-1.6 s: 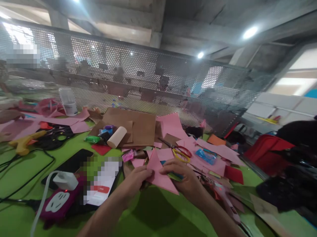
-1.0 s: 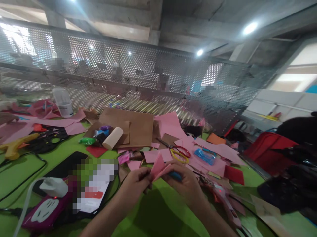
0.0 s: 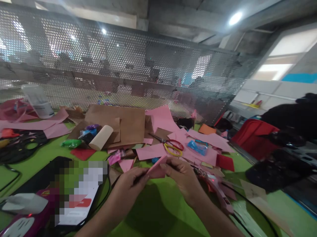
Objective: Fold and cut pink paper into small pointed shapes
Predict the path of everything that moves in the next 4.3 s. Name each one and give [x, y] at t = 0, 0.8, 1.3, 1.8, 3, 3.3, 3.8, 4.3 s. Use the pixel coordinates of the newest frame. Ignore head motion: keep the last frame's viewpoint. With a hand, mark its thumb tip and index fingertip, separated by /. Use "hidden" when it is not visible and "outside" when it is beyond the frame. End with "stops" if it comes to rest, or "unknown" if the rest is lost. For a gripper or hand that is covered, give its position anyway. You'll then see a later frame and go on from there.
folded pink paper triangle: [158, 169] [157, 166] [155, 171] [155, 180] [149, 166] [152, 163] [148, 160] [179, 167]
left hand: [149, 175]/[152, 178] [147, 171]/[148, 174] [147, 172]/[147, 184] unknown
right hand: [160, 163]/[159, 169] [162, 163]/[160, 163] [159, 166]/[158, 168] [156, 172]/[155, 167] [152, 172]/[154, 180] [156, 169]/[157, 176] [158, 169]/[158, 156] [167, 162]/[165, 163]

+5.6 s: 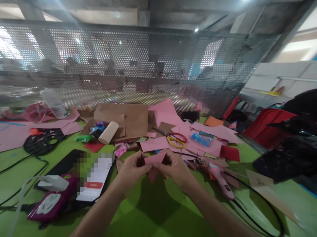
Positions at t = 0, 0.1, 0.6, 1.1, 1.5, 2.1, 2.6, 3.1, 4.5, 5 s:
folded pink paper triangle: [155, 165] [156, 168] [152, 168] [150, 154] [149, 159] [153, 163] [146, 192] [139, 198] [138, 213] [144, 194]
left hand: [155, 164]/[149, 162] [157, 167]/[150, 166] [151, 162]/[148, 154] [142, 153]/[145, 159] [147, 157]/[148, 155] [148, 168]/[152, 168] [137, 195]/[143, 198] [126, 214]/[135, 204] [130, 203]/[132, 207] [130, 201]/[140, 189]
right hand: [153, 161]/[155, 159] [156, 157]/[159, 163] [160, 155]/[162, 158] [159, 155]/[161, 159] [157, 156]/[161, 162] [153, 165]/[153, 165] [153, 191]/[145, 190] [155, 198]/[149, 196] [152, 213]/[148, 205] [155, 199]/[152, 201]

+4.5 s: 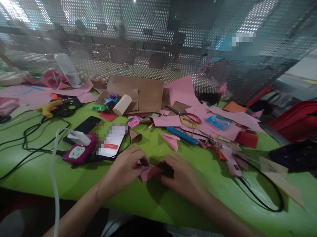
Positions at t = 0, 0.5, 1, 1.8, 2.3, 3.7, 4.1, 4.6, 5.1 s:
folded pink paper triangle: [150, 173] [157, 159] [158, 165] [158, 166] [158, 166] [158, 166] [158, 167] [156, 165] [157, 162]
thin wooden pencil: [151, 126] [151, 126] [151, 126] [151, 126] [156, 127] [140, 108] [158, 149] [165, 168] [164, 169]
left hand: [144, 164]/[146, 167] [145, 162]/[155, 154] [148, 173]/[159, 169] [160, 197]/[164, 174] [158, 191]/[161, 171] [160, 193]/[162, 171] [151, 182]/[159, 171] [145, 174]/[155, 166] [150, 165]/[157, 164]
right hand: [162, 175]/[159, 169] [168, 164]/[165, 165] [164, 178]/[159, 175] [154, 128]/[148, 126] [157, 128]/[159, 131] [145, 117]/[147, 117] [172, 156]/[169, 153] [174, 169]/[169, 168] [171, 175]/[165, 173]

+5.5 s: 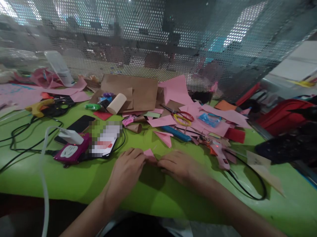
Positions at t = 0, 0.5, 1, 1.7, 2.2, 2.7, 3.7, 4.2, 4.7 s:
left hand: [142, 160]/[149, 160] [141, 161]/[150, 159] [140, 168]/[150, 161] [145, 165]/[151, 165] [148, 165]/[152, 164] [147, 165]/[153, 166] [144, 164]/[155, 163] [146, 166]/[155, 166] [146, 165]/[154, 163]

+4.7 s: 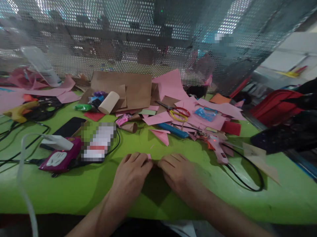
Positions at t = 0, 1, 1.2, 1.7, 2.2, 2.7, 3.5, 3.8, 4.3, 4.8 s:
left hand: [144, 166]/[152, 163] [143, 163]/[150, 163] [143, 161]/[149, 163] [143, 163]/[147, 161] [142, 160]/[145, 162] [142, 159]/[146, 158] [141, 155]/[143, 159] [141, 155]/[144, 158] [143, 156]/[148, 159] [142, 158]/[145, 159]
right hand: [162, 168]/[158, 168] [158, 163]/[157, 166] [159, 164]/[155, 163] [158, 162]/[155, 164] [156, 158]/[153, 157] [157, 158]/[154, 159] [158, 156]/[157, 159] [158, 155]/[156, 159] [159, 154]/[156, 157] [160, 154]/[156, 154]

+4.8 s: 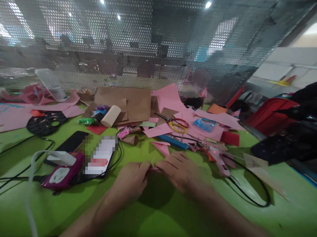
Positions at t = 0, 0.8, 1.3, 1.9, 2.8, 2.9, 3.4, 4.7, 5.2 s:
folded pink paper triangle: [154, 169] [158, 173] [154, 169] [155, 172] [158, 170] [158, 169] [163, 162] [153, 151] [155, 166]
thin wooden pencil: hidden hidden hidden hidden hidden hidden hidden [174, 143] [174, 157]
left hand: [143, 172]/[146, 173] [151, 176]/[150, 180] [151, 169]/[148, 177] [151, 173]/[149, 178] [148, 171]/[151, 175] [150, 170]/[150, 176] [155, 165]/[156, 168] [154, 147]/[158, 158] [156, 155]/[160, 172]
right hand: [160, 168]/[157, 167] [160, 173]/[158, 178] [162, 169]/[156, 169] [156, 173]/[155, 174] [161, 169]/[160, 170] [161, 167]/[160, 169] [166, 160]/[165, 162] [179, 150]/[175, 150] [163, 163]/[165, 163]

